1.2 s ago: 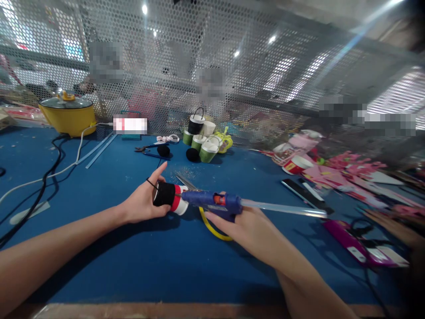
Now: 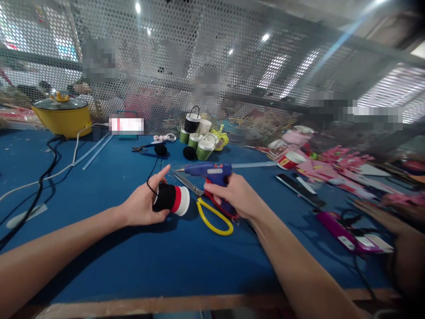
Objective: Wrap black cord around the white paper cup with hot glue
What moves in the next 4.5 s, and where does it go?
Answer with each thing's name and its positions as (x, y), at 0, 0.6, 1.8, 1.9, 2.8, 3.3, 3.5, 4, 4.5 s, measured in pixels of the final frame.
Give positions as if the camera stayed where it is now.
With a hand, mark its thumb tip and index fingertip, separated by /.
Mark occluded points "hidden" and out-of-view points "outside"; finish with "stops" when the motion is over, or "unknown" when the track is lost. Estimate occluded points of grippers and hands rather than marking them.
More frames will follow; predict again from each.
white and red paper cup wrapped in black cord: (171, 198) (172, 199) (176, 207) (176, 207) (174, 205) (174, 204) (174, 204) (171, 204) (176, 208)
black cord: (149, 183) (152, 183) (177, 177) (177, 177) (176, 178) stops
left hand: (166, 209)/(170, 165) (169, 207)/(170, 167) (170, 219)/(177, 172) (169, 219)/(176, 172) (175, 204)/(173, 176) (177, 212)/(173, 174) (177, 212)/(173, 175) (172, 208)/(174, 178) (175, 213)/(177, 183)
right hand: (203, 184)/(209, 189) (183, 169)/(184, 171) (178, 179)/(183, 185) (178, 180)/(183, 187) (177, 184)/(180, 192) (177, 184)/(180, 193) (178, 184)/(183, 192) (176, 186)/(179, 193) (168, 167)/(172, 169)

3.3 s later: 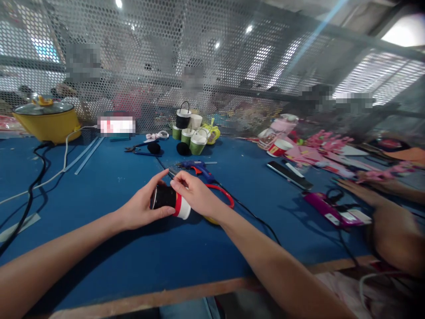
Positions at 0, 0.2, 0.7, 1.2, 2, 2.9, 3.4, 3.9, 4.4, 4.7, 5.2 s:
blue hot glue gun: (198, 167) (198, 167) (198, 167) (198, 167) (197, 167) (211, 181) (208, 195) (209, 193) (212, 194) (213, 192) (212, 188)
black cord: (169, 175) (169, 175) (168, 175) (169, 176) (149, 186) (146, 182) (146, 183) (146, 184) (146, 184) (147, 186) (147, 188)
left hand: (173, 207)/(168, 171) (173, 207)/(168, 172) (169, 204)/(168, 175) (172, 208)/(172, 180) (169, 212)/(165, 166) (166, 205)/(160, 163) (167, 201)/(158, 163) (167, 203)/(159, 162) (165, 208)/(166, 163) (165, 209)/(169, 164) (165, 212)/(171, 168)
right hand: (172, 181)/(176, 188) (173, 180)/(178, 187) (171, 183)/(175, 189) (162, 164)/(166, 166) (203, 176)/(202, 176) (203, 193)/(207, 199) (203, 203)/(199, 202) (204, 202)/(204, 206) (205, 201)/(207, 208) (207, 202)/(218, 214) (205, 198)/(216, 209)

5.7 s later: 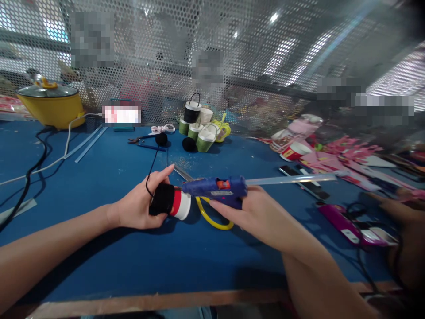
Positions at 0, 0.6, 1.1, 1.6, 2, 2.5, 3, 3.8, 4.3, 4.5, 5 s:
white and red paper cup wrapped in black cord: (171, 201) (169, 197) (168, 194) (170, 198) (171, 200) (168, 194) (160, 196) (172, 206) (175, 208) (176, 208) (173, 203)
blue hot glue gun: (220, 189) (219, 196) (215, 203) (217, 191) (212, 183) (209, 162) (214, 172) stops
black cord: (147, 183) (147, 180) (147, 178) (147, 181) (148, 181) (146, 177) (147, 179) (176, 170) (177, 173) (178, 175) (176, 176)
left hand: (164, 212)/(175, 165) (166, 207)/(167, 157) (167, 202)/(164, 156) (167, 208)/(170, 159) (167, 209)/(173, 161) (166, 202)/(166, 156) (168, 204)/(168, 156) (169, 216)/(173, 165) (166, 218)/(179, 172) (168, 219)/(181, 175) (174, 210)/(175, 179)
right hand: (210, 199)/(216, 209) (212, 205)/(213, 211) (210, 213)/(205, 213) (211, 201)/(221, 217) (204, 194)/(211, 203) (208, 163)/(214, 175) (154, 189)/(154, 192) (176, 176)/(183, 180) (174, 182)/(180, 188) stops

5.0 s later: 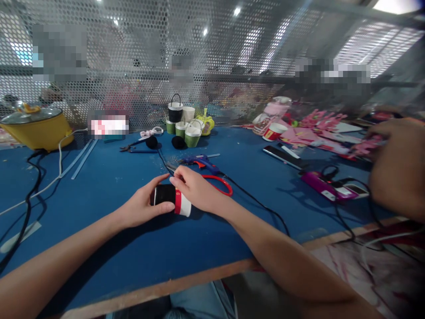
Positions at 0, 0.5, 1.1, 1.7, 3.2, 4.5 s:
white and red paper cup wrapped in black cord: (171, 198) (171, 196) (171, 196) (167, 197) (167, 193) (161, 186)
blue hot glue gun: (202, 163) (202, 163) (202, 163) (202, 163) (200, 152) (199, 188)
black cord: (170, 174) (169, 171) (171, 170) (167, 173) (142, 184) (138, 178)
left hand: (173, 204)/(170, 177) (174, 206)/(171, 176) (175, 207)/(171, 174) (169, 201)/(167, 174) (166, 200)/(155, 158) (163, 191)/(151, 157)
right hand: (172, 177)/(178, 183) (171, 176)/(176, 182) (173, 175)/(178, 181) (170, 179)/(175, 185) (205, 164)/(205, 157) (197, 194)/(195, 194)

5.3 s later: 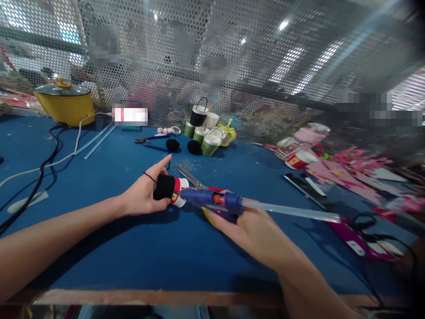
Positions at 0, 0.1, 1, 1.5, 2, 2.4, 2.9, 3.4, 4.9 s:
white and red paper cup wrapped in black cord: (171, 189) (171, 189) (173, 193) (174, 193) (173, 192) (171, 189) (171, 188) (173, 192) (160, 188)
blue hot glue gun: (216, 200) (217, 199) (215, 185) (215, 185) (218, 190) (217, 196) (213, 201) (216, 188) (211, 170)
left hand: (168, 198)/(172, 155) (168, 198)/(172, 156) (167, 201)/(178, 158) (169, 202)/(180, 159) (168, 200)/(175, 156) (169, 198)/(172, 154) (170, 197)/(171, 154) (169, 199)/(172, 156) (171, 198)/(179, 172)
right hand: (211, 207)/(205, 206) (211, 206)/(206, 206) (211, 195)/(210, 203) (210, 193)/(208, 198) (212, 198)/(218, 211) (210, 205)/(209, 208) (210, 209)/(207, 213) (212, 195)/(213, 206) (161, 180)/(158, 185)

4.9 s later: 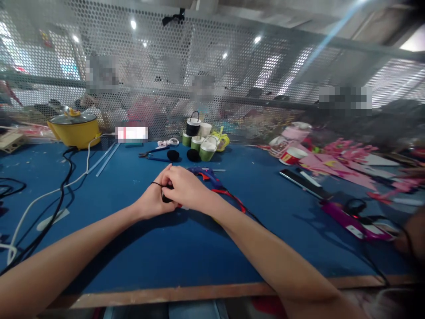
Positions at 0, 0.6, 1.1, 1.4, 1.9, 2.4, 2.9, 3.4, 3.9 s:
white and red paper cup wrapped in black cord: (167, 196) (182, 205) (183, 207) (185, 206) (186, 206) (182, 205) stops
black cord: (157, 183) (184, 174) (185, 178) (185, 180) (186, 181) (180, 183) (181, 181) (179, 181) (180, 174)
left hand: (178, 203)/(182, 179) (180, 213)/(182, 176) (180, 217)/(183, 174) (178, 217)/(186, 174) (182, 217)/(190, 178) (184, 199)/(181, 181) (183, 204)/(179, 174) stops
right hand: (167, 188)/(166, 192) (186, 177)/(191, 180) (185, 181)/(190, 184) (184, 184)/(187, 189) (185, 184)/(189, 190) (184, 185)/(188, 191) (185, 182)/(189, 189) (182, 186)/(187, 192) (182, 178)/(184, 181)

